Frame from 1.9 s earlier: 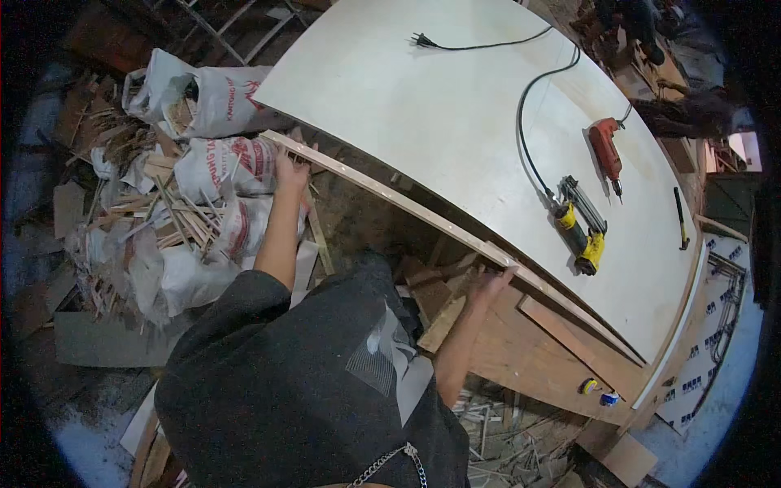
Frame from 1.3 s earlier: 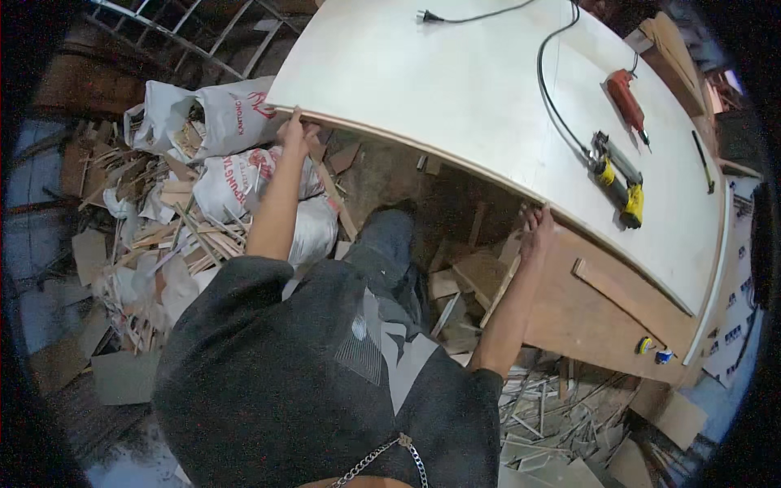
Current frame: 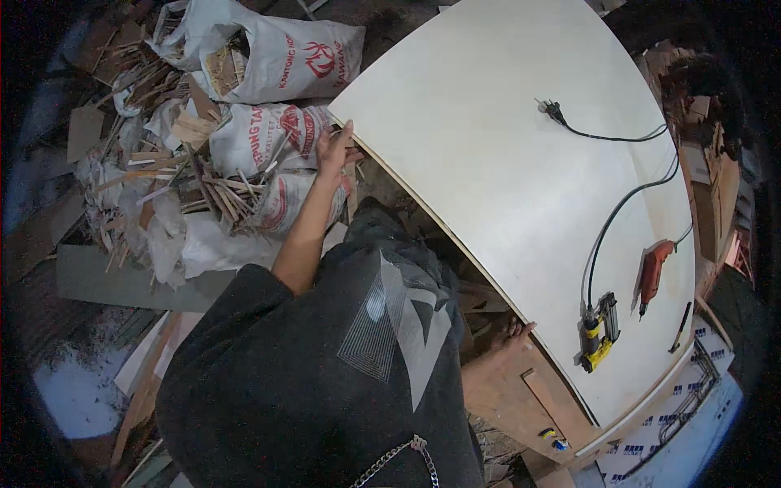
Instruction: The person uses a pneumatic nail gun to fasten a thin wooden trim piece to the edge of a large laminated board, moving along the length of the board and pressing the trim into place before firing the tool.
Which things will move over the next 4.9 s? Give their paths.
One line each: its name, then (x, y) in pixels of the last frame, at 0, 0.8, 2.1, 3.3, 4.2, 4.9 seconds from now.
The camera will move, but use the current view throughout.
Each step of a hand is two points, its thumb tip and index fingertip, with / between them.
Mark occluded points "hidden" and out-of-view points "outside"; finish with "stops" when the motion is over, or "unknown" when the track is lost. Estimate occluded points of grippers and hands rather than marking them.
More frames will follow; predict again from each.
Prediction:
thin wooden trim strip: (464, 249) (463, 252) (465, 252) (462, 252) (463, 255) (490, 294)
left hand: (350, 120)/(344, 123) (343, 115)/(330, 115) (346, 107)/(332, 100) (326, 103)/(326, 103) (323, 96)/(328, 103) (302, 98)/(307, 98)

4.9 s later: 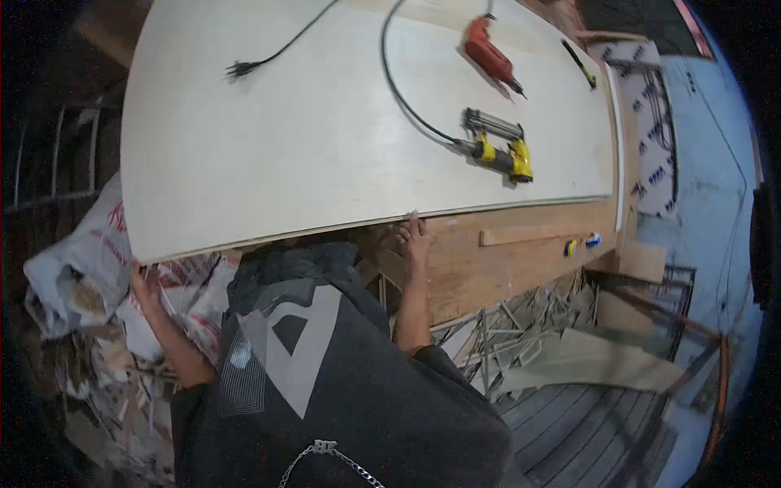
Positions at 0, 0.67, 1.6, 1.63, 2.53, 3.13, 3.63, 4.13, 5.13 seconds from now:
thin wooden trim strip: (381, 221) (358, 233) (291, 218) (289, 220) (293, 220) (293, 228) (300, 226) (316, 216) (311, 216)
yellow pneumatic nail gun: (500, 149) (512, 153) (439, 268) (402, 274) (183, 303) stops
left hand: (135, 256)/(139, 251) (142, 251)/(146, 246) (143, 233)/(151, 231) (144, 232)/(151, 230) (146, 230)/(153, 227) (144, 234)/(154, 229) (147, 233)/(156, 231) stops
right hand: (420, 212)/(414, 212) (515, 159)/(517, 155) (441, 274)/(434, 258) (400, 278)/(394, 263) (200, 302)/(182, 284) (191, 298)/(177, 281) stops

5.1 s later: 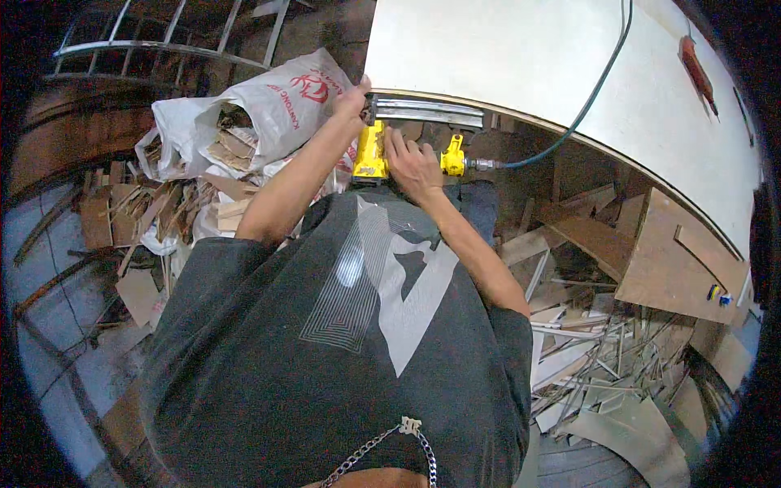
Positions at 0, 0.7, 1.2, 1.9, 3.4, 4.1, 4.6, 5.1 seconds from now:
thin wooden trim strip: (555, 128) (555, 127) (556, 128) (558, 130) (509, 126) (600, 161) (583, 150) (551, 135)
yellow pneumatic nail gun: (410, 139) (409, 138) (408, 139) (407, 138) (555, 117) (501, 148) (443, 147) (423, 150)
left hand: (366, 73)/(372, 82) (369, 71)/(371, 80) (364, 73)/(367, 81) (366, 74)/(370, 81) (390, 94)/(402, 108) (432, 92)/(423, 101) (426, 105)/(433, 97) (431, 100)/(428, 101)
right hand: (398, 151)/(393, 125) (396, 151)/(391, 126) (394, 150)/(392, 132) (394, 149)/(391, 128) (561, 143)/(549, 96) (510, 157)/(499, 123) (456, 154)/(426, 122) (441, 175)/(411, 130)

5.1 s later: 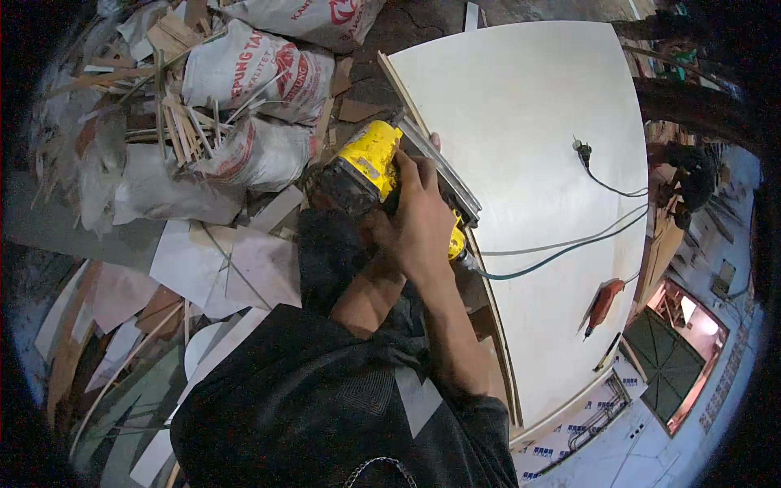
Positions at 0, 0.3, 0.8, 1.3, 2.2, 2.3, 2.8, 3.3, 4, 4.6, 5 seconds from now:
thin wooden trim strip: (476, 254) (475, 257) (470, 242) (473, 256) (471, 248) (472, 244) (477, 253) (478, 268) (478, 268) (411, 104) (418, 115)
yellow pneumatic nail gun: (393, 173) (396, 169) (468, 317) (409, 260) (355, 142) (355, 140) (378, 192) (370, 188) (356, 179) (343, 186) (347, 175)
left hand: (429, 133)/(423, 128) (428, 134)/(419, 129) (421, 124)/(399, 113) (422, 120)/(400, 107) (433, 130)/(419, 124) (432, 126)/(421, 124) (432, 121)/(417, 116) (338, 129)/(339, 105) (306, 187)/(337, 174) (337, 185)/(339, 188) (347, 180)/(354, 170)
right hand: (381, 206)/(404, 149) (389, 206)/(411, 149) (447, 335)/(480, 305) (400, 264)/(413, 240) (340, 153)/(368, 130) (339, 155)/(367, 132) (332, 171)/(348, 150) (353, 188)/(373, 163) (348, 236)/(367, 191) (419, 130)/(423, 89) (424, 135)/(419, 102)

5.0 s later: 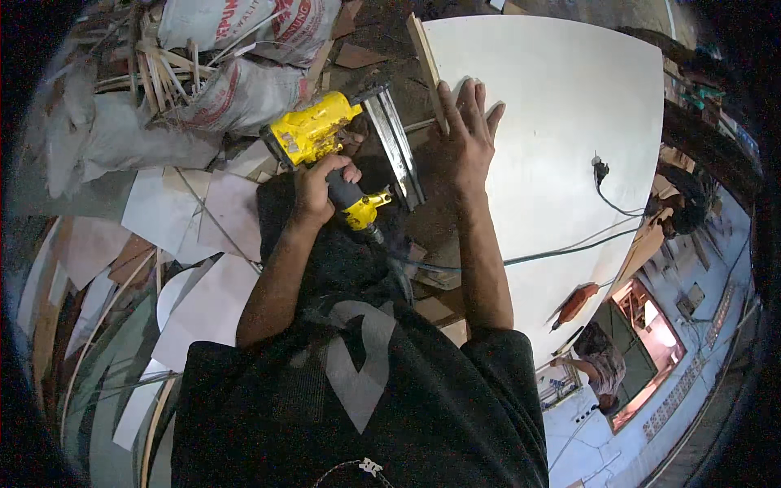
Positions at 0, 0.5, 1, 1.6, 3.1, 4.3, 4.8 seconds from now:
thin wooden trim strip: (432, 85) (420, 79) (419, 75) (418, 77) (413, 79) (411, 86) (407, 95)
left hand: (340, 155)/(350, 143) (337, 156)/(345, 129) stops
right hand: (439, 118)/(443, 81) (436, 127)/(438, 88) (431, 124)/(435, 83) (432, 121)/(434, 83) (425, 123)/(434, 87) (425, 123)/(434, 90) (429, 126)/(430, 95)

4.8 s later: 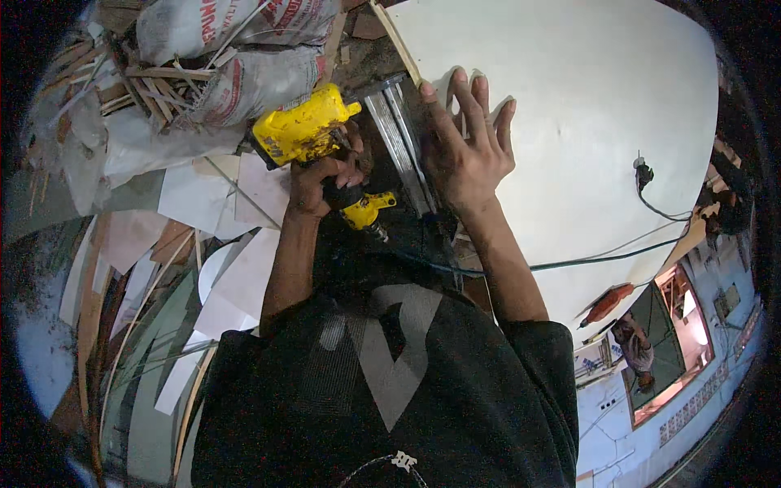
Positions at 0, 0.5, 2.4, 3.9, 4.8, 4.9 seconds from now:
thin wooden trim strip: (412, 73) (410, 61) (418, 121) (460, 218) stops
yellow pneumatic nail gun: (337, 144) (320, 132) (334, 184) (429, 434) (330, 251) (322, 249)
left hand: (338, 163)/(344, 127) (320, 151)/(324, 113) (335, 197)/(338, 162) (445, 286)/(502, 322) (493, 26)/(519, 62) (484, 140)/(487, 176)
right hand: (428, 116)/(422, 81) (427, 111)/(428, 73) (445, 161)/(451, 125) (417, 433)/(432, 414) (332, 280)/(331, 270) (329, 274)/(327, 265)

